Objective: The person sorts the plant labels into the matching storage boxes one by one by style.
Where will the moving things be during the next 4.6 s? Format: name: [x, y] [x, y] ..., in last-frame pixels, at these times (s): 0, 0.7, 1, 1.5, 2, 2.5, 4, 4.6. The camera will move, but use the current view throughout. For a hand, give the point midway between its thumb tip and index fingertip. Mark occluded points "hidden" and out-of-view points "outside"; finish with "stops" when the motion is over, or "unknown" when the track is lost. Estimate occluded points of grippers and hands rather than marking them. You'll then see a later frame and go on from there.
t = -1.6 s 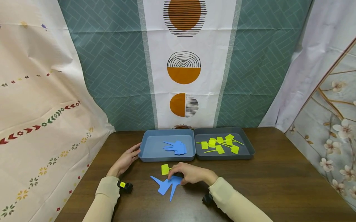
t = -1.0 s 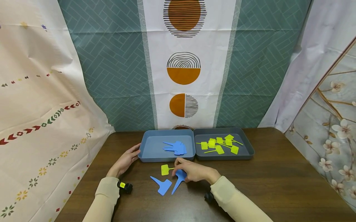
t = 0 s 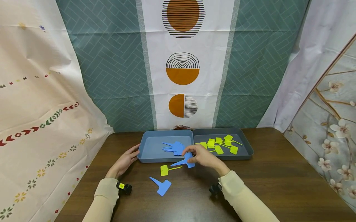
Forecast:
blue T-shaped plant label: [187, 160] [183, 146] [181, 138] [179, 129] [183, 144] stops
right hand: [183, 159] [181, 144] [177, 136] [176, 127] [177, 126] [178, 131] [177, 153] [166, 171]

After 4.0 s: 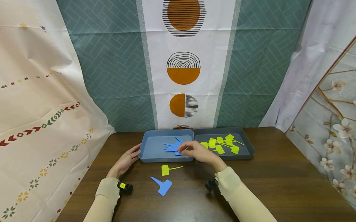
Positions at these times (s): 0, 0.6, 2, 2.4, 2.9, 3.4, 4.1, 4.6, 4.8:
blue T-shaped plant label: [164, 186] [164, 186] [167, 185] [168, 182] [172, 171] [178, 162] [179, 150] [177, 137] [177, 137]
right hand: [178, 153] [167, 171] [164, 188] [167, 182] [170, 168] [175, 159] [177, 147] [175, 133] [176, 133]

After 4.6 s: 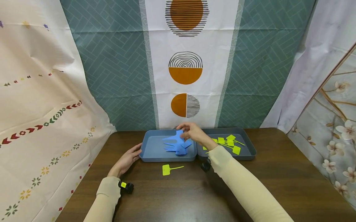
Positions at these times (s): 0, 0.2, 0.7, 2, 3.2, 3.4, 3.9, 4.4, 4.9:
blue T-shaped plant label: [179, 137] [179, 136] [175, 136] [174, 150] stops
yellow-green plant label: [167, 170] [167, 170] [167, 170] [167, 170] [167, 170] [167, 172] [168, 176] [168, 178] [170, 176]
right hand: [177, 133] [177, 133] [173, 132] [171, 141] [164, 171] [162, 174] [164, 178] stops

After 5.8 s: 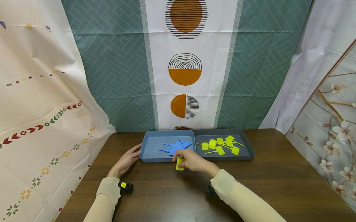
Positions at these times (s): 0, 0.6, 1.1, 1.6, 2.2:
yellow-green plant label: [180, 164] [196, 151] [205, 144] [211, 135] [212, 134]
right hand: [174, 165] [190, 152] [199, 144] [205, 134] [207, 132]

